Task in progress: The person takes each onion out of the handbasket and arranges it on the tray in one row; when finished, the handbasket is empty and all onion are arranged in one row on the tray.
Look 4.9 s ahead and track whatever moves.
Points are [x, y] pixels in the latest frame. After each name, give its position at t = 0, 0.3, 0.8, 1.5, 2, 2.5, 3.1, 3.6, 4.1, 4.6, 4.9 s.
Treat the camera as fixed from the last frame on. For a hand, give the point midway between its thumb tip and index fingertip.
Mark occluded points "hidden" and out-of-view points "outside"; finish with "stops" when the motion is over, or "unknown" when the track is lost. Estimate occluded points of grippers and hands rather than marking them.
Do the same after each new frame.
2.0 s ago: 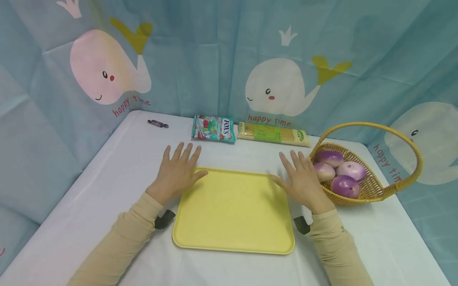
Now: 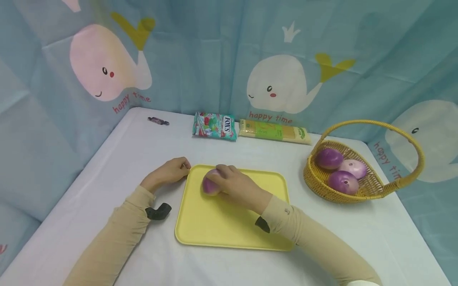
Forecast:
purple and white onion: [213, 182] [196, 184] stops
purple and white onion: [343, 184] [343, 184] [343, 184] [337, 178] [295, 160] [252, 178] [238, 181] [240, 185] [245, 179] [228, 182] [223, 182]
right hand: [208, 187] [191, 188] [239, 171] [331, 177] [292, 160] [247, 180] [236, 181] [235, 185] [236, 180] [226, 187] [219, 185]

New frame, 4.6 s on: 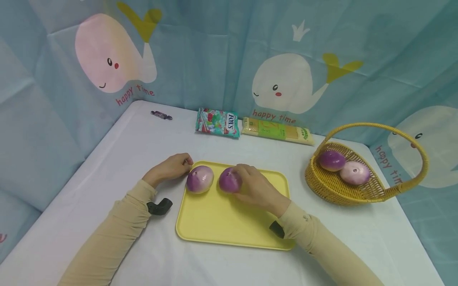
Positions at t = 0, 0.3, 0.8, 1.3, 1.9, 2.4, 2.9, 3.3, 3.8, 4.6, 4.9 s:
pale purple onion: [355, 173] [355, 173] [355, 173] [355, 173] [355, 173] [353, 173] [351, 173] [352, 164] [272, 170] [250, 181] [251, 181]
right hand: [229, 185] [222, 183] [221, 182] [220, 182] [224, 178] [331, 157] [347, 169] [348, 162] [267, 170] [242, 181] [250, 175]

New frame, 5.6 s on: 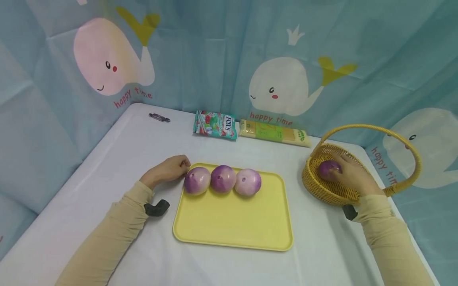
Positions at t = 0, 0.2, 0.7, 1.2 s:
dark purple onion: [330, 171] [330, 171] [336, 165] [281, 182]
right hand: [327, 163] [324, 170] [330, 165] [279, 185]

